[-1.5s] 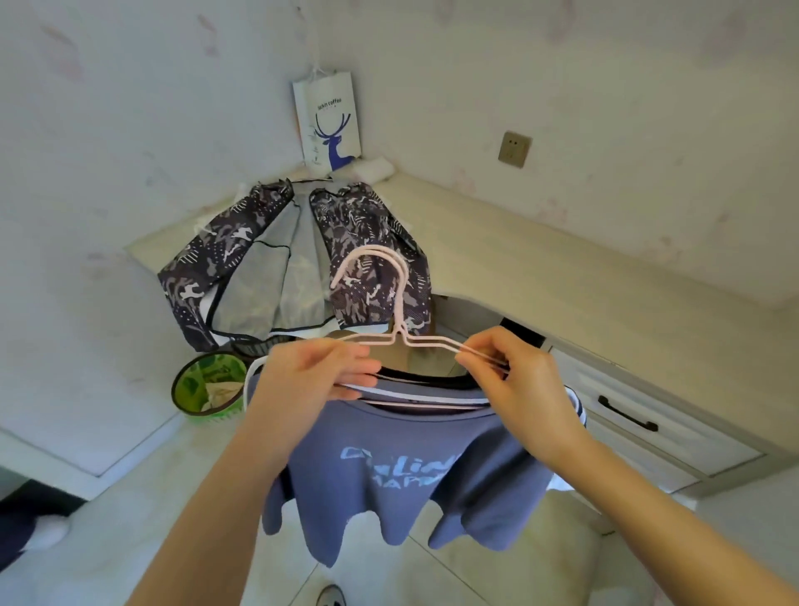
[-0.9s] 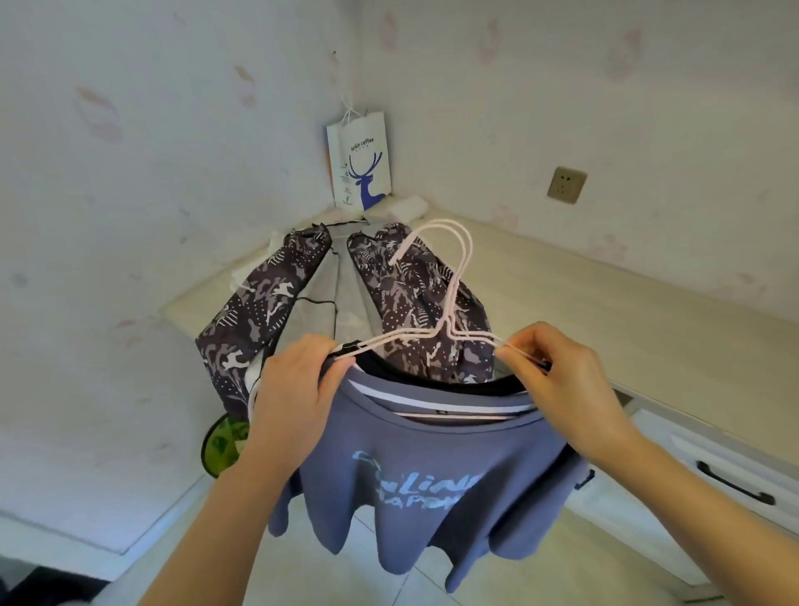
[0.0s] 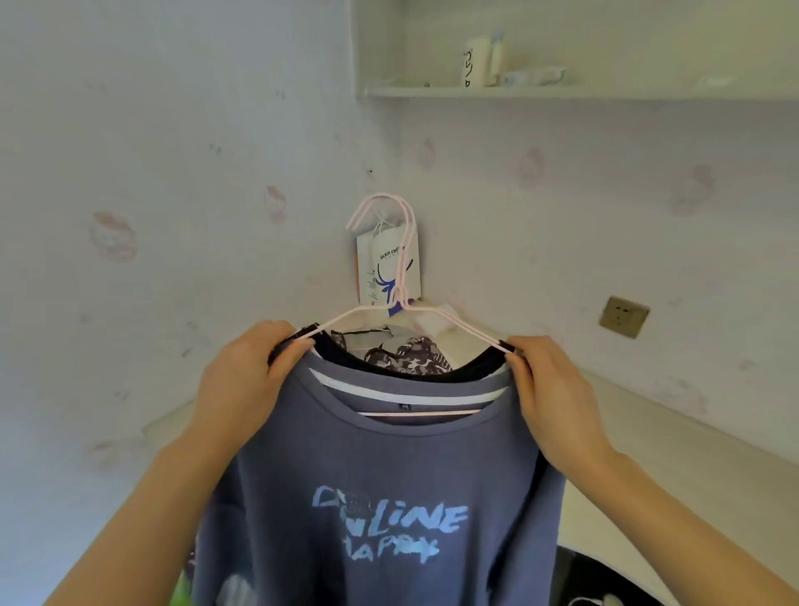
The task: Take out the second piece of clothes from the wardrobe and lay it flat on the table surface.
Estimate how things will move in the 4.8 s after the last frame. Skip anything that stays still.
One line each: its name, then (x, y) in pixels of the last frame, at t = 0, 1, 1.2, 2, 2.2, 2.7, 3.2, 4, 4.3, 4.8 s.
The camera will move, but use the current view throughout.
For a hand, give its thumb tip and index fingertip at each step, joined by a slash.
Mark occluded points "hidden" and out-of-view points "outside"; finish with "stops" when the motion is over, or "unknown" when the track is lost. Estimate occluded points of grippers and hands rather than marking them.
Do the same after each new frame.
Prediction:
gray-blue printed T-shirt bunch on pink hangers: (390, 525) (372, 411) (375, 434) (377, 474) (376, 458) (375, 463) (372, 470) (366, 466) (365, 460) (360, 452)
left hand: (304, 337)/(298, 360) (308, 258)/(310, 267) (321, 288)/(317, 301) (301, 337)/(301, 344) (301, 326)/(301, 332) (308, 330)/(304, 336) (339, 340)/(333, 338) (346, 349)/(341, 340) (362, 369)/(355, 359) (372, 414)/(369, 397)
right hand: (513, 357)/(503, 345) (416, 258)/(414, 264) (417, 286)/(416, 295) (412, 323)/(410, 326) (407, 305)/(405, 308) (406, 318)/(405, 323) (401, 328)/(402, 323) (399, 338)/(402, 322) (412, 354)/(414, 337) (412, 432)/(418, 411)

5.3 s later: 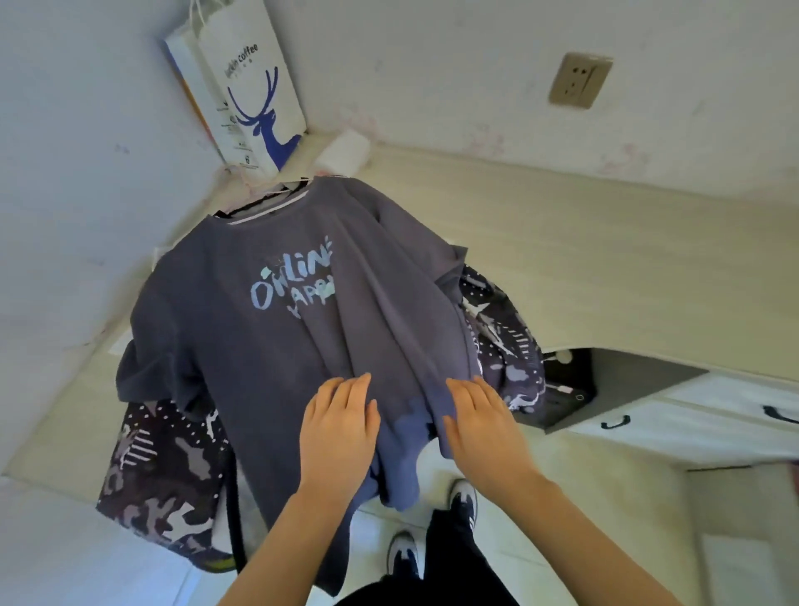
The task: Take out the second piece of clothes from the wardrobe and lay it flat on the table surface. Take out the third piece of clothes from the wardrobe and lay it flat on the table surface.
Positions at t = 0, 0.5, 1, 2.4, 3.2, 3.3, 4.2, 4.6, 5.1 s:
left hand: (370, 405)/(362, 381) (556, 506)/(563, 480) outside outside outside outside unknown
right hand: (448, 426)/(454, 389) (625, 565)/(632, 521) outside outside outside outside unknown

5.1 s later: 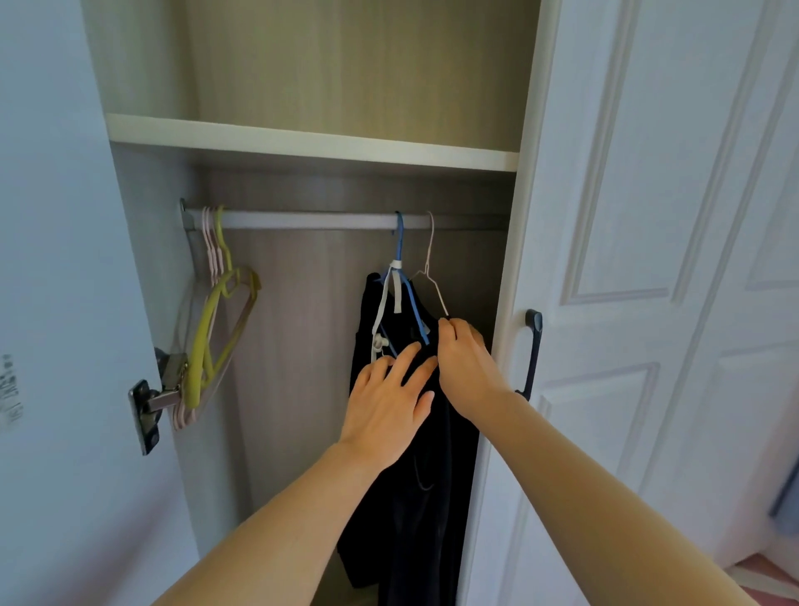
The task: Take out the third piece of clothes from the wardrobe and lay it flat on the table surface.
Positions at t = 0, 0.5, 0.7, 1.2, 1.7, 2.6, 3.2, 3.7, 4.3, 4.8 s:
black drawstring shorts bunch on blue and pink hangers: (418, 469) (411, 452) (410, 446) (401, 437) (412, 435) outside outside hidden hidden hidden
left hand: (428, 391)/(427, 360) (385, 350)/(384, 347) (387, 327)/(380, 308) (397, 291)/(402, 301) (391, 278)/(400, 295) (406, 433)/(414, 469) unknown
right hand: (443, 355)/(438, 318) (438, 359)/(436, 312) (426, 341)/(432, 313) (427, 315)/(423, 304) (427, 308)/(420, 301) (487, 483)/(462, 499) unknown

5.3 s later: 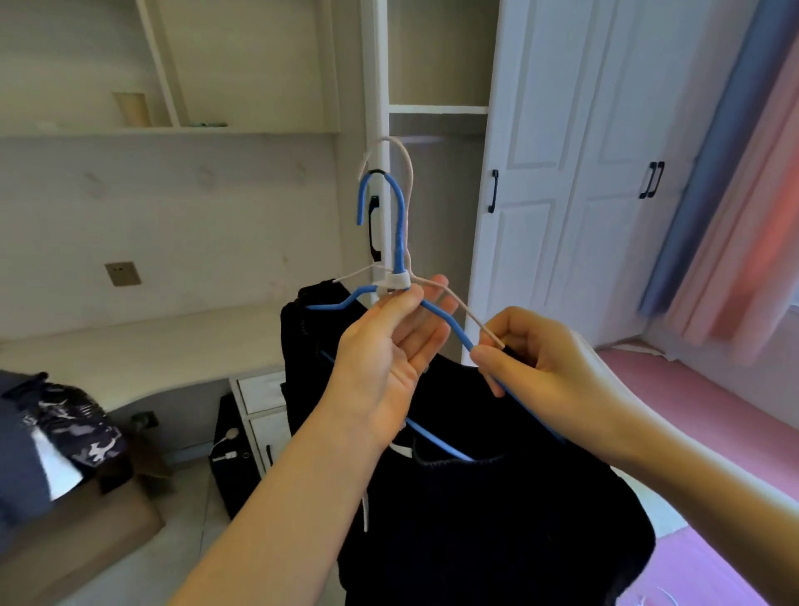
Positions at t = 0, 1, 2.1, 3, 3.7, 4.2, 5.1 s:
black drawstring shorts bunch on blue and pink hangers: (474, 512) (347, 559) outside outside outside outside outside
left hand: (420, 290)/(432, 277) (299, 387)/(316, 377) outside outside outside outside outside
right hand: (470, 345)/(474, 360) (349, 428)/(346, 423) (11, 453)/(43, 458) outside outside outside outside

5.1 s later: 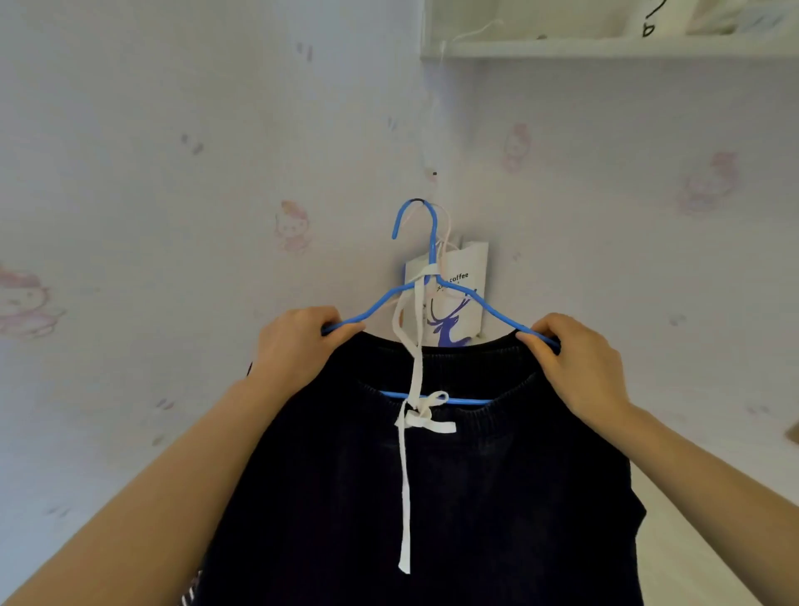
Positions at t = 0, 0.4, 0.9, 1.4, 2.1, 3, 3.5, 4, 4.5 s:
black drawstring shorts bunch on blue and pink hangers: (424, 500) (411, 513) (411, 530) (414, 482) (414, 496) (413, 510) (419, 528) (394, 586) (394, 586)
left hand: (358, 321)/(331, 340) (322, 391)/(319, 407) (320, 416)/(323, 426) (324, 368)/(321, 374) (383, 420)/(372, 395) (385, 412)/(373, 394) (387, 420)/(379, 394) (401, 537)/(400, 500) outside
right hand: (522, 331)/(531, 341) (477, 372)/(484, 378) (468, 392)/(473, 393) (464, 346)/(466, 344) (456, 377)/(460, 379) (460, 383)/(461, 379) (458, 415)/(463, 392) (455, 543)/(470, 505) outside

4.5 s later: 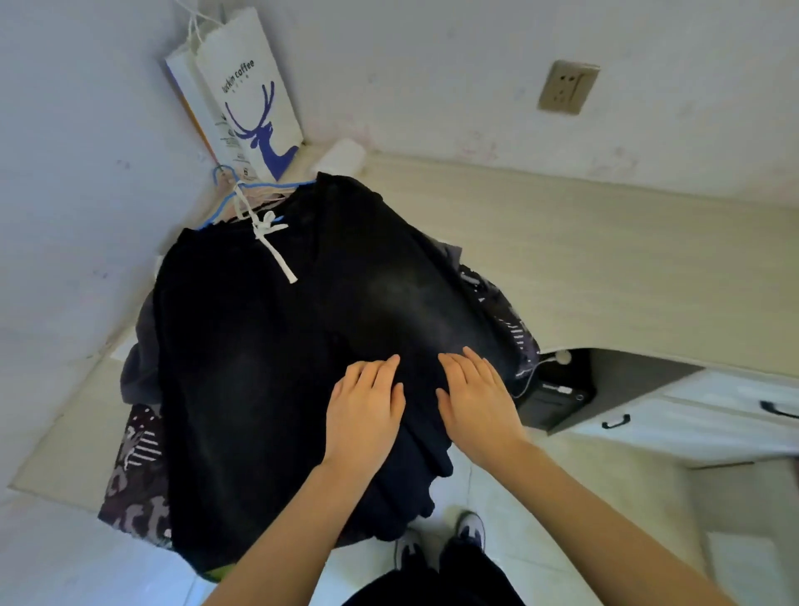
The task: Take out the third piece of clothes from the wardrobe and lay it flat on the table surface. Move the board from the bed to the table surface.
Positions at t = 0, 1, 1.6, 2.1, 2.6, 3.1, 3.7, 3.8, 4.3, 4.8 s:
left hand: (399, 391)/(394, 361) outside outside outside outside outside outside outside outside outside
right hand: (439, 393)/(443, 359) outside outside outside outside outside outside outside outside outside

